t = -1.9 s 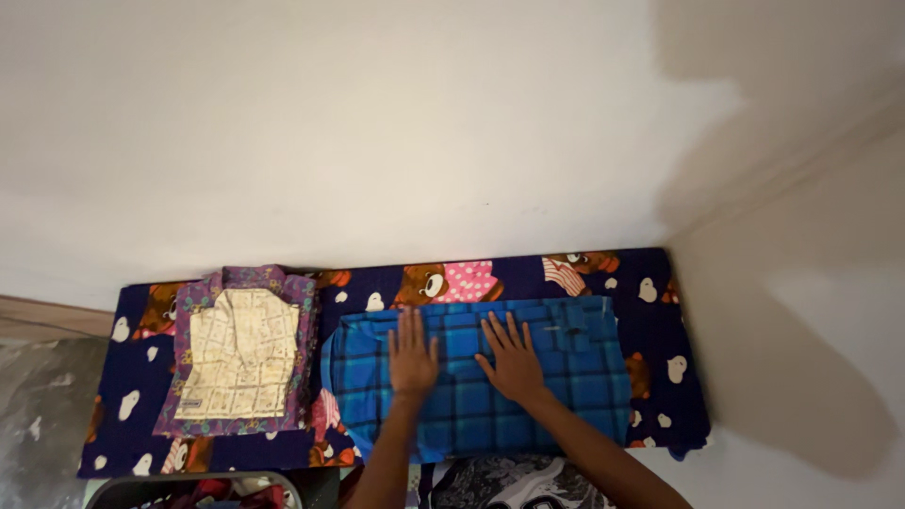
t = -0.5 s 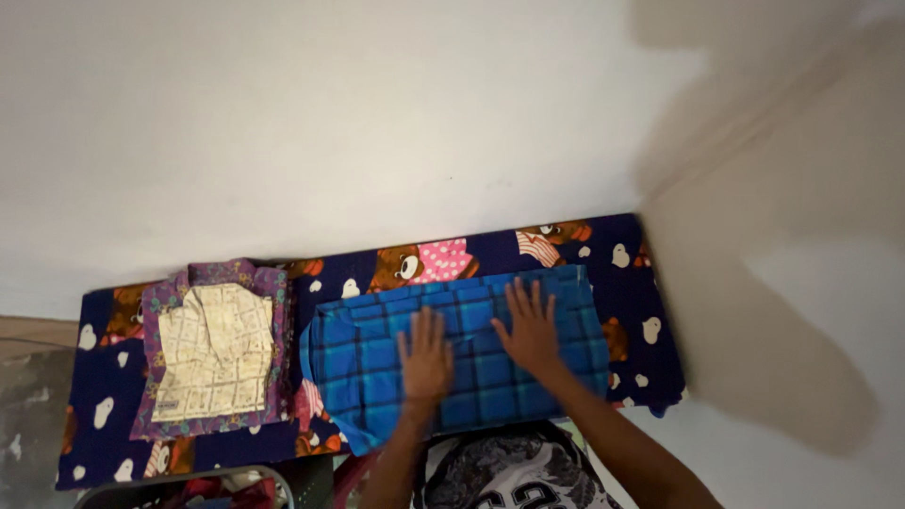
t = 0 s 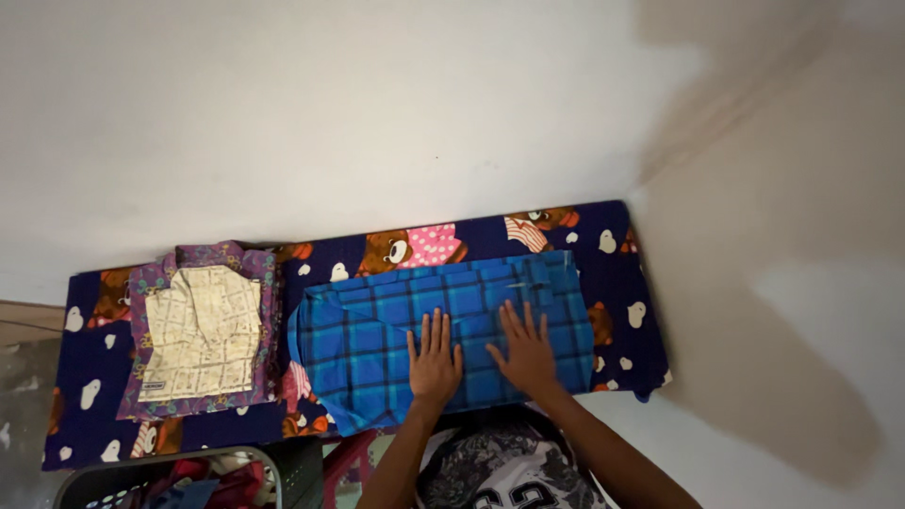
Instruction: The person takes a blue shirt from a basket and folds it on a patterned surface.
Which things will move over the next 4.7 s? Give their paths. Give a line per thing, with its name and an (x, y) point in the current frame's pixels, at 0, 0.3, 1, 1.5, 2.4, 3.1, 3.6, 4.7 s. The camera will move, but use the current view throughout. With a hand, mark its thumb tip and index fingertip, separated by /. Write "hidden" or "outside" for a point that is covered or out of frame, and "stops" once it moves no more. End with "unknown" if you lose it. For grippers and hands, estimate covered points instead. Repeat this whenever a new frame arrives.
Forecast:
blue plaid shirt: (444, 339) (444, 339) (444, 339) (444, 339) (443, 327) (446, 331) (443, 336) (434, 321)
left hand: (457, 346)/(443, 314) (457, 347)/(439, 315) (378, 345)/(354, 322) (342, 368)/(327, 351) (334, 417)/(334, 419) (379, 435)/(373, 423) (392, 473)/(392, 456) (346, 357)/(358, 355)
right hand: (488, 346)/(504, 306) (513, 340)/(539, 304) (515, 346)/(541, 311) (539, 340)/(551, 321) (580, 367)/(602, 366) (581, 376)/(596, 376) (581, 390)/(578, 370) (569, 333)/(577, 326)

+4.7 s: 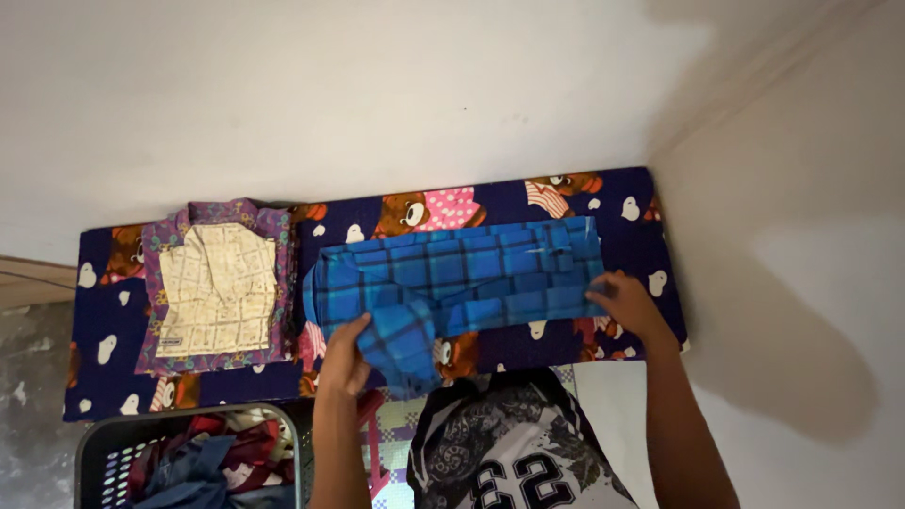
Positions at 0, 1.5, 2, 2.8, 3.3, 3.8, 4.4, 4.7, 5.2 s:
left hand: (366, 316)/(377, 315) (361, 303)/(352, 303) (358, 297)/(351, 292) (575, 278)/(571, 268) (567, 262)/(564, 256) (568, 256)/(562, 253) (563, 255)/(553, 254) (564, 267)/(560, 263) (580, 297)/(576, 291)
right hand: (588, 297)/(596, 290) (585, 284)/(595, 275) (588, 281)/(596, 273) (595, 285)/(602, 272) (602, 290)/(602, 276) (587, 298)/(590, 305) (602, 267)/(606, 264) (617, 253)/(608, 249) (602, 265)/(601, 262)

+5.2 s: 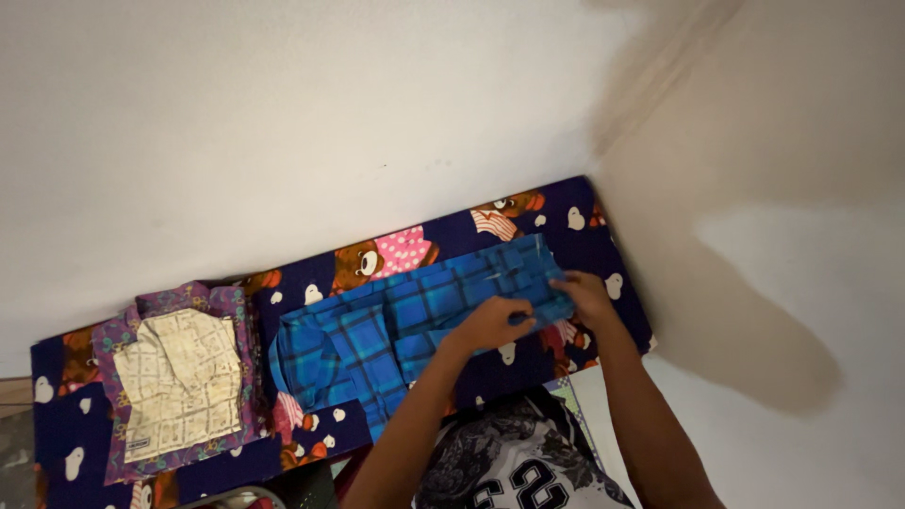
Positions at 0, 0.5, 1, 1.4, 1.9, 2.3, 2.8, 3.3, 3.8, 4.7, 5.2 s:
left hand: (531, 325)/(527, 319) (525, 302)/(518, 297) (486, 316)/(481, 313) (486, 309)/(482, 308) (483, 305)/(481, 304) (486, 306)/(480, 305) (482, 312)/(479, 304) (477, 314)/(475, 301) (497, 380)/(496, 345) (435, 377)/(417, 353) (343, 412)/(337, 391)
right hand: (553, 283)/(552, 279) (543, 302)/(552, 287) (546, 308)/(554, 305) (548, 304)/(555, 302) (547, 300)/(556, 294) (546, 299)/(555, 289) (482, 325)/(486, 323) (533, 296)/(536, 290) (528, 295)/(530, 290) (526, 299)/(529, 293) (418, 393)/(420, 388)

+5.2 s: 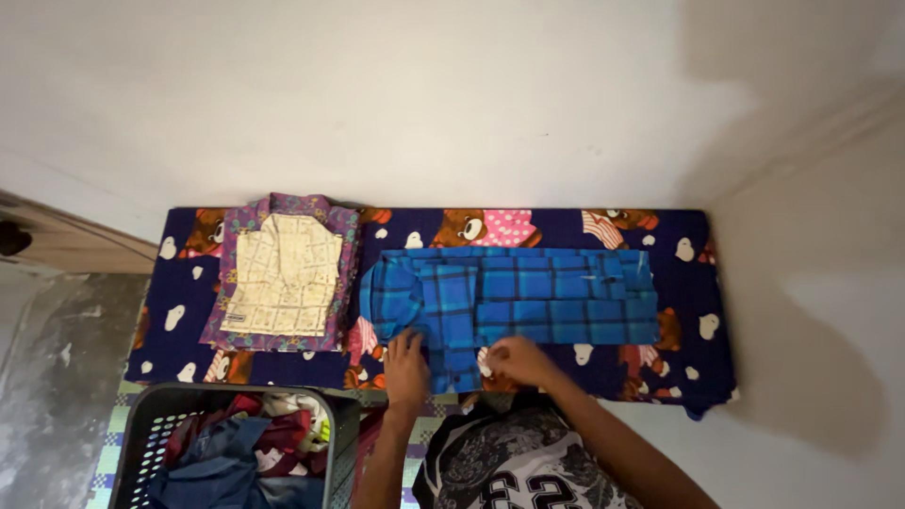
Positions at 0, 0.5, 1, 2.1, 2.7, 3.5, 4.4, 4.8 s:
left hand: (418, 354)/(418, 333) (409, 355)/(409, 328) (408, 357)/(404, 325) (407, 356)/(405, 336) (399, 343)/(401, 331) (488, 307)/(487, 276) (454, 297)/(436, 270) (431, 280)/(407, 257)
right hand: (488, 360)/(488, 358) (450, 374)/(468, 375) (519, 311)/(514, 308) (612, 296)/(625, 288) (600, 307)/(620, 291) (504, 317)/(520, 284) (571, 299)/(590, 269) (574, 298)/(590, 270)

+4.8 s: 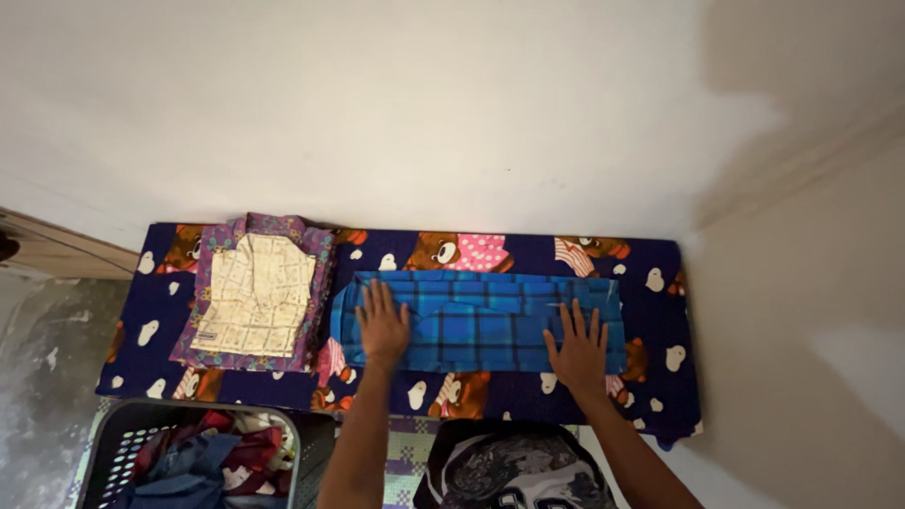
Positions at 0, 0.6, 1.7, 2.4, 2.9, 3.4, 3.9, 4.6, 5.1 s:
blue plaid shirt: (478, 322) (478, 322) (476, 324) (454, 321) stops
left hand: (405, 307)/(382, 283) (477, 322)/(471, 299) (612, 382)/(623, 363) (555, 368)/(551, 342) (521, 376)/(514, 351) (523, 352)/(516, 355) (516, 350)/(515, 345) stops
right hand: (546, 334)/(565, 305) (584, 325)/(593, 309) (604, 292)/(613, 289) (551, 267)/(563, 265) (517, 283)/(522, 288) (537, 323)/(540, 318) (533, 317)/(534, 316) (526, 287)/(530, 280) (532, 319)/(534, 309)

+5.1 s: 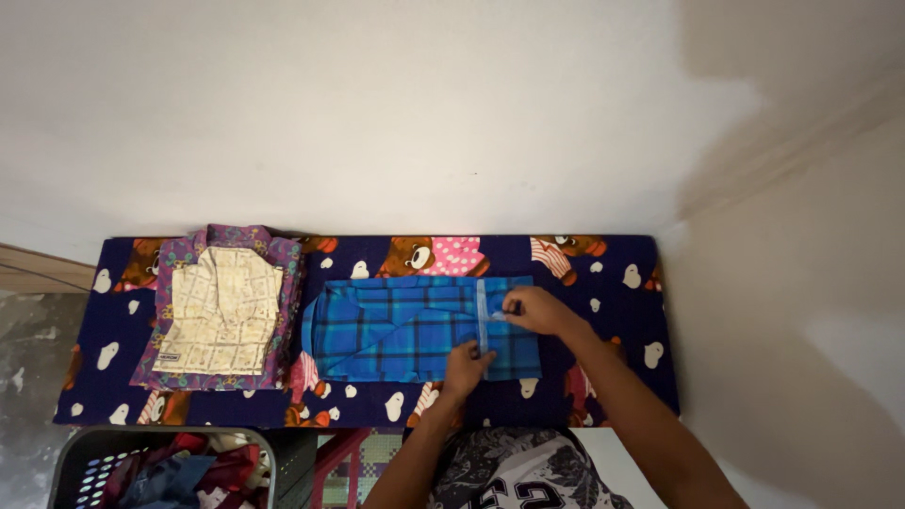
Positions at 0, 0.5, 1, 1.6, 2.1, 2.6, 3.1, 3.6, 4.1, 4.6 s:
left hand: (495, 353)/(493, 349) (493, 341)/(486, 333) (506, 346)/(504, 342) (488, 337)/(479, 318) (494, 361)/(463, 347) (483, 360)/(468, 349) (481, 364)/(468, 357) (482, 366)/(469, 359) (488, 359)/(465, 344) (505, 345)/(495, 313)
right hand: (505, 321)/(507, 310) (504, 312)/(506, 307) (508, 312)/(504, 307) (508, 294)/(510, 290) (495, 289)/(496, 272) (488, 287)/(493, 277) (511, 299)/(522, 274) (499, 318)/(523, 286) (492, 334)/(506, 301) (500, 314)/(500, 288)

